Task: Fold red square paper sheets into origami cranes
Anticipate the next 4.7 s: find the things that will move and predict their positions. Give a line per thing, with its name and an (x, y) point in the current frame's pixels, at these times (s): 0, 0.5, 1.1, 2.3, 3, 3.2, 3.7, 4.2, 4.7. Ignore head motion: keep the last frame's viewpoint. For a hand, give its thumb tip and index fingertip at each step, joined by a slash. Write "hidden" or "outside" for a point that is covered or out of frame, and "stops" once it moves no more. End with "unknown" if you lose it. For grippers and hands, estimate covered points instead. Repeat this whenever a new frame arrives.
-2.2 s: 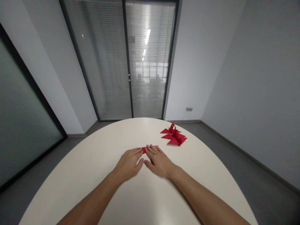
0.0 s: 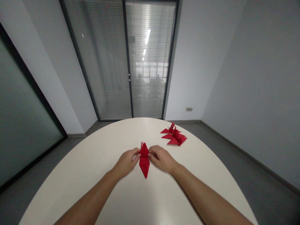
left hand: (140, 155)/(144, 155) (141, 155)/(144, 148) (140, 155)/(142, 144) (143, 158)/(144, 160) (145, 160)/(143, 159) (143, 157)/(142, 158) (146, 161)/(143, 158) (142, 156)/(142, 157) (144, 157)/(143, 156)
right hand: (150, 154)/(148, 157) (148, 154)/(148, 157) (149, 155)/(146, 149) (148, 159)/(144, 159) (150, 158)/(144, 157) (151, 157)/(144, 155) (149, 155)/(145, 156) (148, 158)/(144, 154) (148, 156)/(146, 153)

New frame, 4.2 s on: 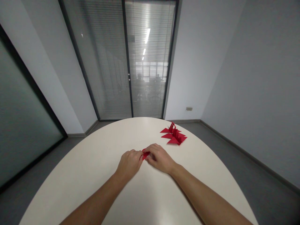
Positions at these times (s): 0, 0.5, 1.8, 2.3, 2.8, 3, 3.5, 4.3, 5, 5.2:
partly folded red paper crane: (144, 155) (145, 154) (146, 156) (148, 167) (146, 162) (146, 161) (145, 157) (143, 152) stops
left hand: (142, 156)/(141, 157) (144, 156)/(143, 156) (143, 152)/(145, 151) (145, 160)/(151, 159) (139, 158)/(146, 155) (142, 159)/(147, 155) (142, 160)/(147, 158) (141, 156)/(143, 151) (141, 155)/(142, 147) (140, 155)/(143, 153)
right hand: (148, 158)/(144, 153) (147, 156)/(146, 153) (152, 143)/(151, 141) (148, 148)/(148, 143) (148, 152)/(145, 147) (150, 155)/(143, 153) (150, 162)/(147, 158) (148, 153)/(148, 158) (149, 156)/(142, 155) (148, 157)/(141, 156)

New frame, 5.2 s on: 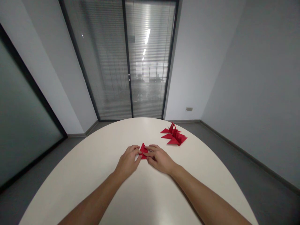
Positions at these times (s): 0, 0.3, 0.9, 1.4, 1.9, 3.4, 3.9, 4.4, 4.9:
right hand: (148, 157)/(141, 156) (147, 157)/(141, 157) (146, 158)/(145, 148) (146, 160)/(144, 148) (148, 161)/(144, 149) (150, 156)/(148, 155) (150, 159)/(146, 158) (148, 157)/(145, 154) (146, 158)/(144, 150)

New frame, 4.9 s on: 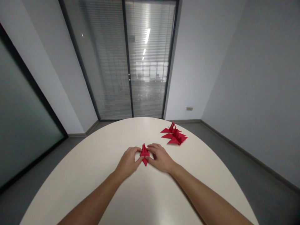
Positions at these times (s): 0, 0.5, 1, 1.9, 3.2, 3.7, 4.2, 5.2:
partly folded red paper crane: (145, 154) (145, 152) (145, 150) (145, 146) (143, 158) stops
right hand: (146, 157)/(145, 150) (146, 157)/(147, 155) (146, 155)/(146, 154) (146, 155)/(148, 153) (148, 157)/(143, 155) (150, 155)/(146, 155) (149, 154)/(148, 153) (150, 158)/(143, 154)

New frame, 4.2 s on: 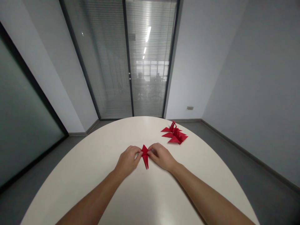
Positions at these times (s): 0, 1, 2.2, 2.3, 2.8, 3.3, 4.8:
left hand: (141, 153)/(143, 154) (139, 157)/(146, 154) (141, 154)/(144, 153) (140, 153)/(143, 152) (140, 154)/(145, 153) (138, 152)/(141, 145) (141, 153)/(143, 153)

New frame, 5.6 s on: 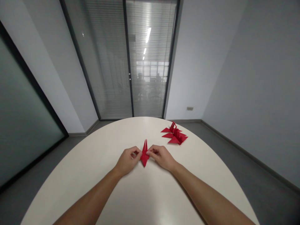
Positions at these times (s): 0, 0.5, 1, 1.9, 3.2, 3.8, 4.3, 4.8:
left hand: (142, 153)/(143, 156) (144, 156)/(146, 157) (143, 152)/(144, 155) (142, 152)/(144, 153) (142, 153)/(144, 154) (142, 154)/(145, 154) (139, 148)/(140, 149) (142, 150)/(143, 148)
right hand: (147, 152)/(147, 155) (148, 152)/(148, 140) (151, 147)/(152, 146) (149, 150)/(148, 148) (150, 150)/(148, 150) (149, 151)/(148, 151) (149, 155)/(148, 139) (148, 152)/(147, 147)

